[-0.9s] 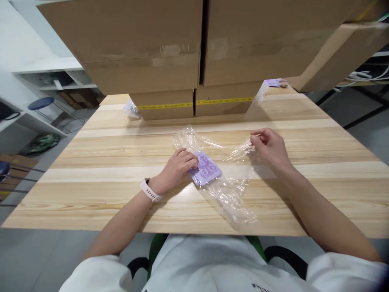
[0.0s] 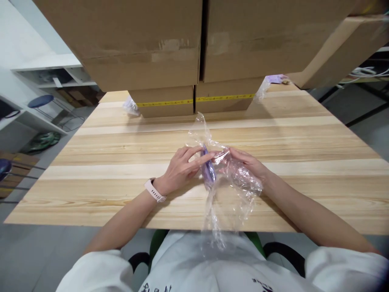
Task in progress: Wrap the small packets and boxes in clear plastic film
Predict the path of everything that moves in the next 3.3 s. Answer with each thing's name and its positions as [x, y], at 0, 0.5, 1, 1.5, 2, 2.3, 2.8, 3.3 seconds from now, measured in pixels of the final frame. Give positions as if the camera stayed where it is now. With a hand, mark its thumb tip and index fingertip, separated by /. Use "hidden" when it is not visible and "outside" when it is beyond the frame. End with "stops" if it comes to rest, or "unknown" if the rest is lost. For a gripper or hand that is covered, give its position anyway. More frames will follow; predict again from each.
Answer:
purple patterned packets: [208, 167] [204, 163] [201, 162] [201, 162] [195, 164] [195, 165] [198, 165] [201, 165]
clear plastic film: [224, 182] [229, 163] [228, 160] [231, 157] [222, 153] [225, 154] [225, 154] [229, 162]
left hand: [197, 163]/[213, 156] [189, 160]/[191, 167] [184, 160]/[193, 160] [208, 173]/[198, 167] [147, 169]/[143, 165] [171, 160]/[170, 156] [195, 159]/[194, 147] [201, 164]/[198, 151]
right hand: [226, 147]/[213, 152] [245, 137]/[248, 143] [215, 167]/[209, 154] [202, 180]/[199, 160] [201, 179]/[197, 160] [201, 180]/[198, 158] [203, 177]/[199, 157] [201, 181]/[199, 152]

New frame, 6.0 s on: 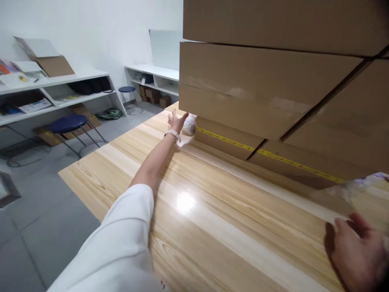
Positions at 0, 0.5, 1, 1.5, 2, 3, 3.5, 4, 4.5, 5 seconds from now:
clear plastic film: [189, 126] [182, 137] [172, 151] [235, 196] [253, 216] [265, 256] [272, 260] [287, 243] [250, 225] [265, 239]
purple patterned packet: hidden hidden [178, 148] [232, 199] [236, 197] [249, 209] [249, 209] [249, 209] [231, 169] [228, 167]
clear plastic film: hidden hidden [175, 152] [231, 205] [237, 204] [255, 218] [255, 218] [255, 218] [229, 169] [226, 167]

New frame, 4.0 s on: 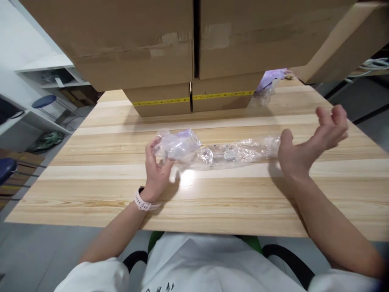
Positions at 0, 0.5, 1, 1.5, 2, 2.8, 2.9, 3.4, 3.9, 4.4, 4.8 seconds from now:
clear plastic film: [220, 152] [205, 158] [217, 161] [211, 157] [211, 160] [221, 169] [222, 169] [219, 169] [223, 181] [226, 173] [222, 186]
small white box: hidden hidden hidden hidden [212, 162] [214, 163] [214, 166] [205, 182] [222, 176] stops
purple patterned packet: [184, 142] [177, 127] [170, 126] stops
clear plastic film: [181, 143] [175, 128] [168, 126] stops
left hand: [174, 157]/[167, 140] [168, 135]/[170, 125] [204, 170]/[209, 149] [188, 146]/[195, 147] [194, 167]/[202, 169] [209, 160]/[215, 159] [210, 159]/[217, 155] [193, 172]/[200, 178] [205, 174]/[211, 166] [197, 182]/[200, 187] [194, 192]/[191, 185]
right hand: [276, 133]/[303, 112] [214, 170]/[208, 154] [232, 162]/[228, 147] [229, 164]/[229, 168] [229, 173]/[227, 166] [233, 147]/[232, 141] [227, 151]/[226, 145] [231, 153]/[232, 157] [244, 150]/[244, 154] [251, 146]/[251, 149] [241, 151]/[236, 149]

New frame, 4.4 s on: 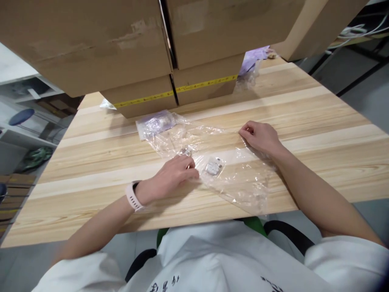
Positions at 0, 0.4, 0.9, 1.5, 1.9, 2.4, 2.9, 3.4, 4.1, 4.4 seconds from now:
clear plastic film: [219, 162] [215, 175] [215, 175] [215, 175] [215, 175] [217, 175] [224, 153] [220, 152] [205, 144] [200, 149]
small white box: [214, 166] [214, 166] [217, 166] [218, 166] [218, 165] [222, 160] [237, 128] [242, 148] [215, 147] [206, 154]
small beige box: hidden [184, 177] [183, 169] [195, 165] [196, 164] [194, 159] [201, 160] [194, 153] [201, 144] hidden
left hand: [192, 176]/[196, 180] [190, 186]/[186, 180] [178, 171]/[185, 166] [191, 174]/[199, 155] [199, 170]/[204, 157] [201, 164]/[203, 159] [205, 168]/[209, 159] [195, 161]/[200, 152] [210, 144]/[203, 143] [194, 142]/[202, 147]
right hand: [241, 132]/[242, 135] [231, 138]/[226, 137] [214, 176]/[211, 167] [213, 177]/[210, 166] [214, 176]/[210, 166] [220, 167]/[214, 160] [232, 134]/[230, 125] [238, 151]/[238, 148] [212, 152]/[214, 147] [203, 160]/[207, 157]

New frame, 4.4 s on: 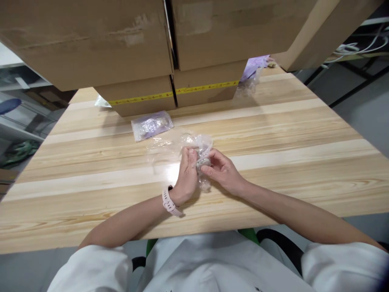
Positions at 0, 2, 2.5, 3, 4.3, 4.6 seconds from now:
purple patterned packet: [153, 125] [153, 125] [153, 125] [162, 124] [186, 163] [184, 139]
clear plastic film: [151, 126] [151, 126] [151, 126] [160, 124] [184, 158] [188, 139]
left hand: [192, 147]/[199, 153] [185, 159]/[190, 163] [186, 159]/[191, 163] [167, 131]/[160, 121] [170, 154]/[171, 151] [140, 139]/[135, 138]

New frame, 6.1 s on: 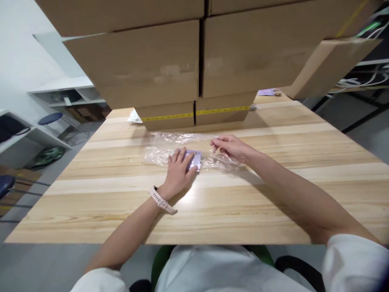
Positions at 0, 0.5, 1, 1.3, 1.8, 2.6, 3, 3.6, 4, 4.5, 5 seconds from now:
purple patterned packet: [193, 160] [211, 173] [211, 174] [213, 173] [211, 175] [186, 195] [194, 196] [192, 191] [194, 189] [198, 188] [200, 182]
clear plastic film: [198, 152] [225, 170] [230, 169] [232, 166] [228, 164] [217, 187] [220, 186] [220, 177] stops
small beige and silver packets: hidden hidden hidden hidden hidden [195, 194] [195, 194] [212, 196] [201, 178] [198, 170] [207, 170]
left hand: [196, 167]/[197, 156] [214, 188]/[212, 176] [213, 187]/[213, 174] [214, 188]/[214, 174] [211, 189]/[212, 170] [192, 183]/[197, 174] [207, 184]/[208, 174] [190, 194]/[200, 170] [185, 199]/[191, 160] [194, 202]/[189, 153] [198, 194]/[195, 154]
right hand: [209, 140]/[212, 145] [256, 156]/[264, 164] [274, 170]/[268, 159] [297, 154]/[297, 152] [218, 178]/[225, 175] [202, 177]/[197, 169] [218, 172]/[212, 161] [209, 207]/[201, 191] [200, 169]/[196, 166] [191, 176]/[188, 160] [199, 179]/[199, 162]

